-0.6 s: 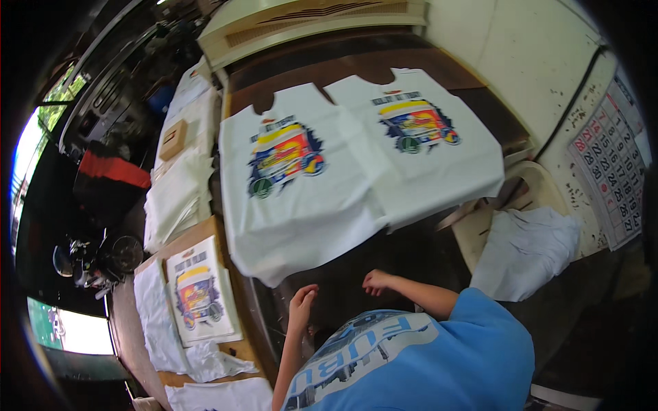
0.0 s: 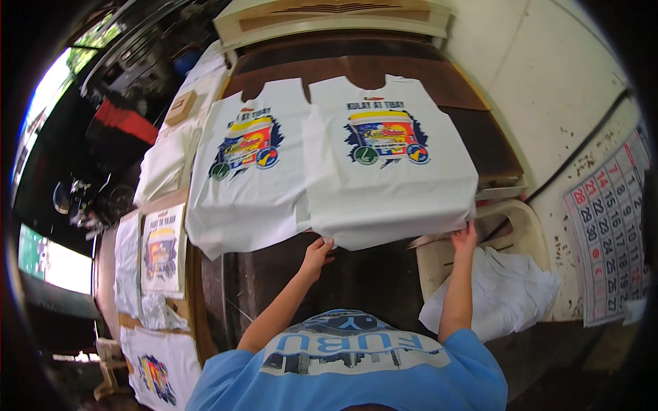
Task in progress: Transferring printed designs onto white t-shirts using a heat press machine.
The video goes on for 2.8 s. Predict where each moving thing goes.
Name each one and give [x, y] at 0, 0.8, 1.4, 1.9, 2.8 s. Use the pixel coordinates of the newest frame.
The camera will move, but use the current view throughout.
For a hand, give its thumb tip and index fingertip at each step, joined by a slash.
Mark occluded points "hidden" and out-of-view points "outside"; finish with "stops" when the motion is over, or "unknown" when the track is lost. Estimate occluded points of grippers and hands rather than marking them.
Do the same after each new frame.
white printed t-shirt panel: [389, 159] [320, 90] [235, 175] [237, 177] [243, 187]
left hand: [330, 240]/[332, 238] [156, 87]/[161, 80] [184, 238]/[188, 241] [202, 247]/[206, 244] [182, 253]/[185, 250]
right hand: [474, 220]/[464, 216] [506, 37]/[493, 30] [365, 191]/[367, 193] [351, 201]/[350, 203] [346, 199]/[346, 201]

